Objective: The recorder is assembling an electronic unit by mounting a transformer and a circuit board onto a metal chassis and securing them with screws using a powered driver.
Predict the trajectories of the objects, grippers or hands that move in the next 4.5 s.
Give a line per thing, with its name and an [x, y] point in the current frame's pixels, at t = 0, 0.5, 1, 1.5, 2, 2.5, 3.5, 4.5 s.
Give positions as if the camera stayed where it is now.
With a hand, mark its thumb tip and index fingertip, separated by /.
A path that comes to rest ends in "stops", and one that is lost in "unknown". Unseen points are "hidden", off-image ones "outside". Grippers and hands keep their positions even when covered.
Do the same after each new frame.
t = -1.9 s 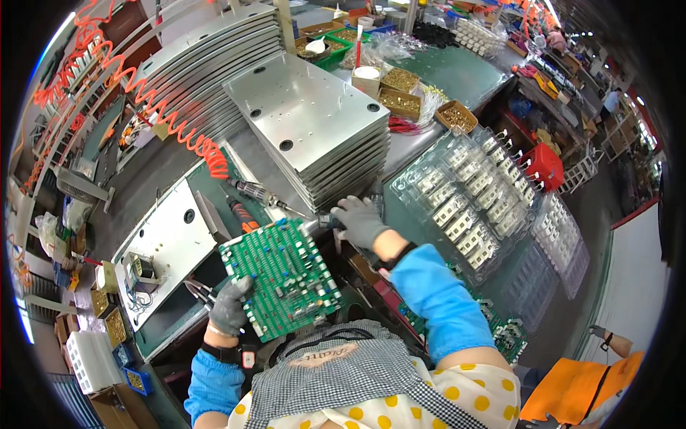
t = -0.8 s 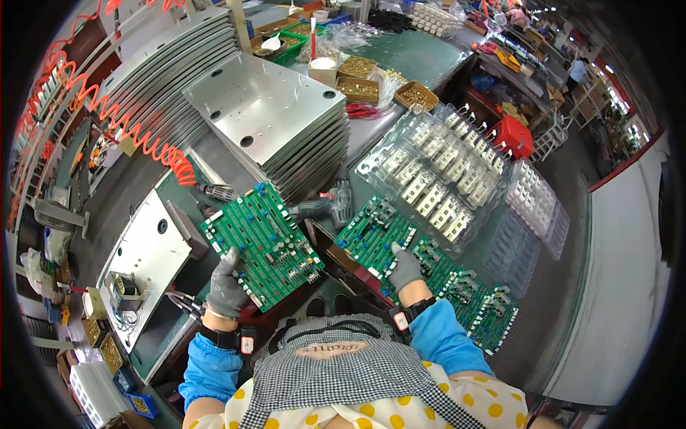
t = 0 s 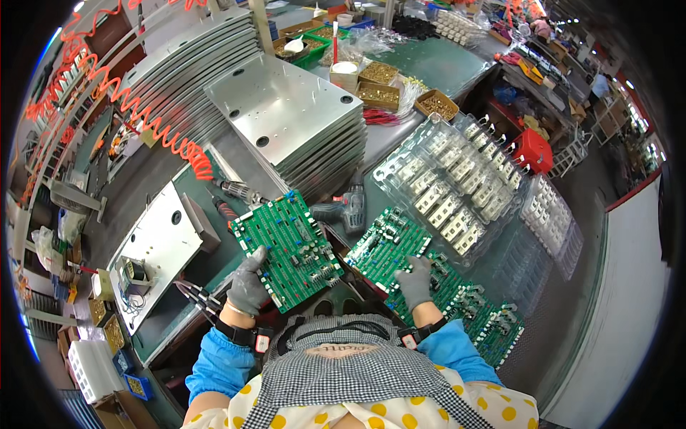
green circuit board: [285, 250] [292, 259] [245, 276] [191, 242] [153, 211] [157, 234] [155, 237] [163, 238]
left hand: [260, 248]/[277, 240] [270, 258]/[285, 248] [224, 273]/[242, 262] [177, 309]/[172, 296] [148, 300]/[156, 288] [161, 275]/[173, 274] [168, 280]/[177, 280] [169, 284]/[175, 283]
right hand: [395, 272]/[408, 258] [372, 271]/[373, 247] [299, 271]/[297, 243] [166, 305]/[150, 292] [187, 207]/[186, 196] [185, 226]/[188, 222] [187, 227]/[193, 224] [187, 222]/[187, 214]

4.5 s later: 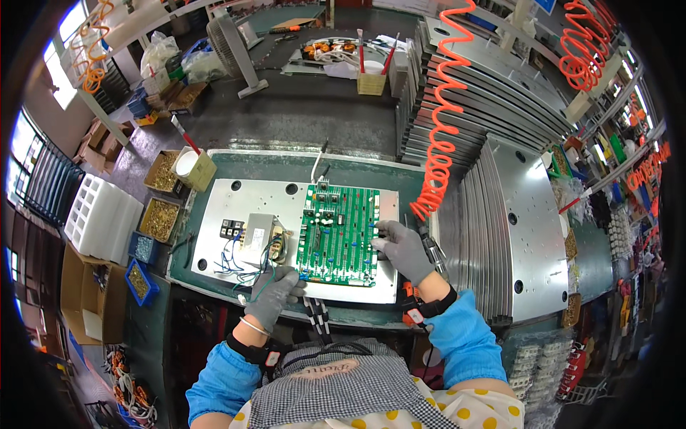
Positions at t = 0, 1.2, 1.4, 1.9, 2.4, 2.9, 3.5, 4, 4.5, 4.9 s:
orange and gray electric screwdriver: [409, 306] [423, 355] [423, 389] [424, 422] [228, 395] [378, 341] [442, 313] [562, 362] [565, 345] [523, 295]
left hand: [293, 273]/[298, 272] [152, 263]/[148, 260] [153, 287]/[145, 273] [164, 290]/[159, 287] [157, 270]/[153, 266] [185, 207]/[180, 196] [190, 187]/[196, 183] [235, 210]/[240, 215] [320, 229]/[331, 240] [330, 245]/[333, 256]
right hand: [374, 241]/[374, 226] [435, 332]/[436, 324] [416, 365]/[426, 345] [388, 416]/[389, 405] [177, 387]/[164, 327] [333, 310]/[379, 256] [360, 266]/[416, 208] [433, 305]/[487, 253] [449, 320]/[475, 280] [399, 285]/[430, 249]

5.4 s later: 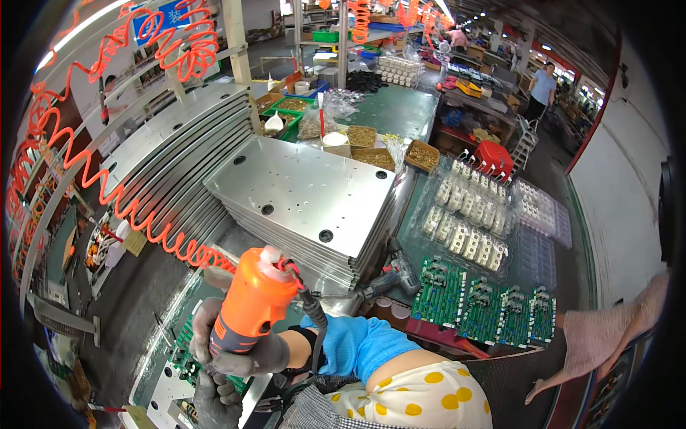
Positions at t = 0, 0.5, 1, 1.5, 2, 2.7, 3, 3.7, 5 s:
orange and gray electric screwdriver: [253, 302] [247, 298] [222, 292] [194, 266] [170, 253] [136, 260] [140, 256] [170, 363] [182, 371]
left hand: [201, 372]/[214, 379] [200, 362]/[211, 360] [191, 369]/[200, 362] [194, 389]/[208, 375] [239, 417]/[234, 411] [235, 409]/[248, 410] [236, 412]/[251, 415] [229, 427]/[240, 412] [214, 423]/[235, 416]
right hand: [210, 358]/[204, 325] [229, 331]/[212, 304] [207, 313]/[207, 249] [183, 283]/[175, 269] [160, 278]/[161, 260] [140, 290]/[140, 277] [142, 289]/[141, 276] [172, 390]/[140, 322] [179, 379]/[173, 375]

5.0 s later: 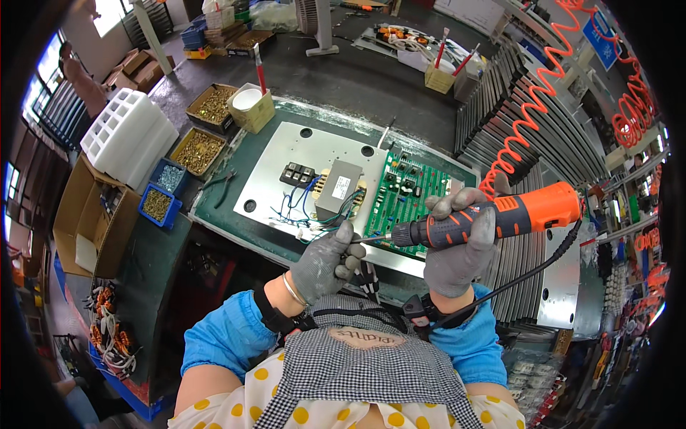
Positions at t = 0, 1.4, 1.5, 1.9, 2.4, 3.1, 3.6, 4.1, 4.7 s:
orange and gray electric screwdriver: [498, 218] [436, 156] [438, 165] [529, 209] [533, 239] [532, 240] [533, 234] [538, 253] [528, 231]
left hand: [344, 221]/[358, 244] [337, 241]/[351, 242] [336, 242]/[348, 239] [354, 257]/[360, 260] [384, 275]/[374, 267] [389, 264]/[378, 254] [394, 262]/[384, 245] [383, 224]/[389, 215] [389, 213]/[392, 214]
right hand: [488, 214]/[468, 196] [386, 201]/[385, 174] [385, 213]/[384, 160] [535, 232]/[524, 140] [525, 257]/[529, 185] [516, 250]/[525, 192] [527, 232]/[513, 210] [506, 251]/[535, 213] [479, 247]/[502, 192]

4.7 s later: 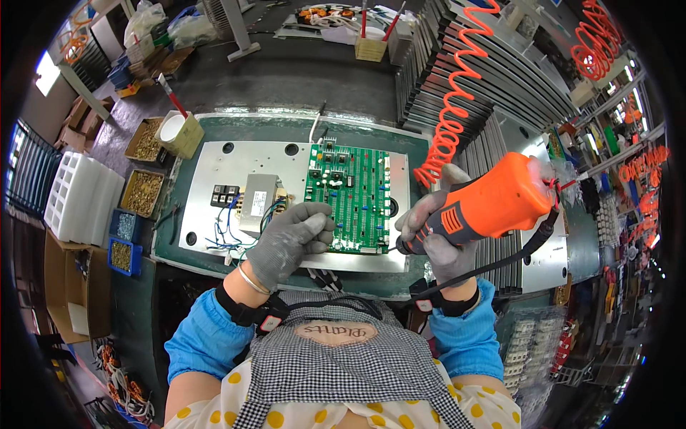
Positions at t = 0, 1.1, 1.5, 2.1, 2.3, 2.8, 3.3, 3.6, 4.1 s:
orange and gray electric screwdriver: [482, 207] [511, 224] [501, 210] [382, 66] [376, 67] [372, 65] [343, 48] [401, 44] [497, 180]
left hand: [321, 214]/[328, 213] [350, 255]/[350, 251] [336, 248]/[332, 228] [284, 197]/[281, 186] [284, 197]/[287, 195] [282, 205]/[288, 199] [287, 203]/[293, 198] [236, 193]/[248, 191] [131, 262]/[131, 256]
right hand: [420, 240]/[441, 165] [500, 240]/[501, 162] [484, 209]/[467, 186] [342, 73]/[362, 65] [333, 76]/[370, 50] [329, 79]/[359, 51] [307, 76]/[322, 55] [363, 70]/[362, 59] [450, 206]/[464, 154]

